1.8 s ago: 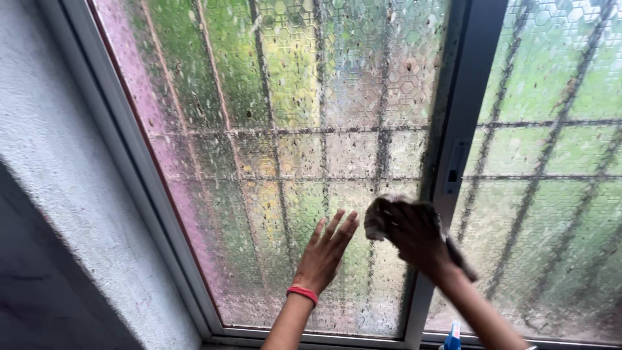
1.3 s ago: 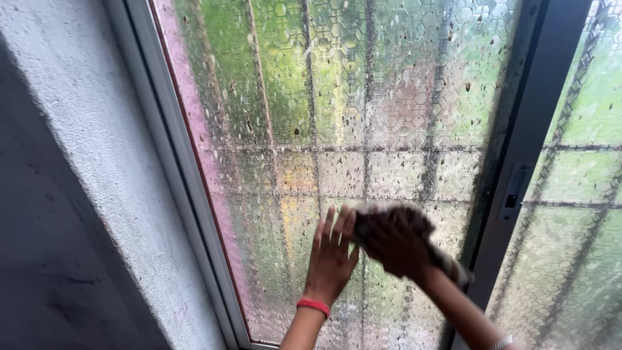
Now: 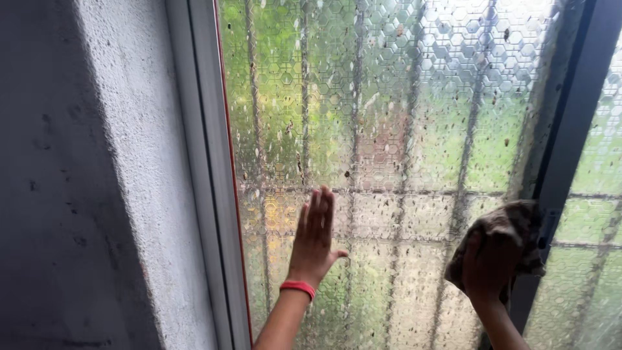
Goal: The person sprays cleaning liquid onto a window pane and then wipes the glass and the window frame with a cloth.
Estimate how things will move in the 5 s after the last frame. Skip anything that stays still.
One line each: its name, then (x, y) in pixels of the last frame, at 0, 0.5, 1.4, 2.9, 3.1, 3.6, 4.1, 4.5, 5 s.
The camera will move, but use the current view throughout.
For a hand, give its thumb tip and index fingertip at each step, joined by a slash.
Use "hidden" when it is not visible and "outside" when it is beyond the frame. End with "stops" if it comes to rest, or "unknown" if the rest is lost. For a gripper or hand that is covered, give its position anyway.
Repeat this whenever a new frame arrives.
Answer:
gray-brown cleaning cloth: (499, 245) (337, 190) (496, 190) (312, 236) (401, 215) (556, 254) (508, 293) (512, 290) (500, 318)
left hand: (347, 256)/(326, 193) (336, 243)/(308, 180) (397, 214)/(373, 161) (286, 253)/(236, 218) (308, 258)/(270, 223) (453, 282)/(452, 232) (472, 319)/(477, 270) (479, 305)/(488, 265) (458, 345)/(474, 311)
right hand: (471, 234)/(489, 225) (316, 188)/(318, 157) (444, 176)/(465, 169) (294, 237)/(276, 210) (364, 214)/(371, 194) (565, 230)/(576, 216) (505, 278)/(525, 272) (506, 276)/(525, 267) (489, 295)/(489, 295)

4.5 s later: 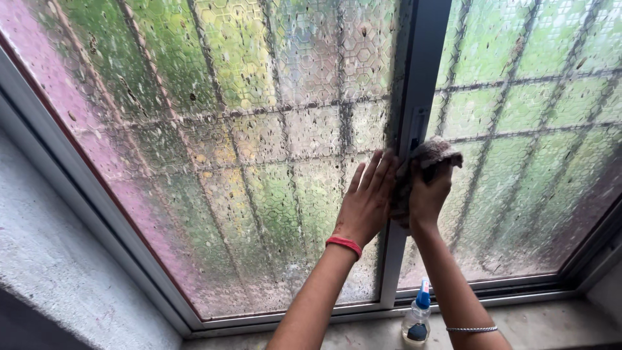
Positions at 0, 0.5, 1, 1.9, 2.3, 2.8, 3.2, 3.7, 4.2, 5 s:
gray-brown cleaning cloth: (421, 177) (412, 203) (400, 249) (397, 235) (390, 259) (386, 281) (389, 291) (382, 313) (337, 334) (366, 179)
left hand: (388, 197)/(394, 159) (373, 234)/(386, 202) (369, 273)/(380, 241) (373, 270)/(383, 246) (364, 292)/(372, 269) (361, 315)/(368, 291) (360, 320)/(366, 291) (346, 332)/(355, 302) (330, 337)/(321, 311) (263, 223)/(234, 164)
right hand: (416, 165)/(434, 153) (402, 184)/(404, 184) (397, 234)/(398, 229) (416, 220)/(397, 219) (402, 256)/(387, 251) (395, 277)/(388, 271) (394, 283)/(386, 282) (378, 306)/(372, 303) (343, 318)/(341, 318) (346, 171)/(373, 156)

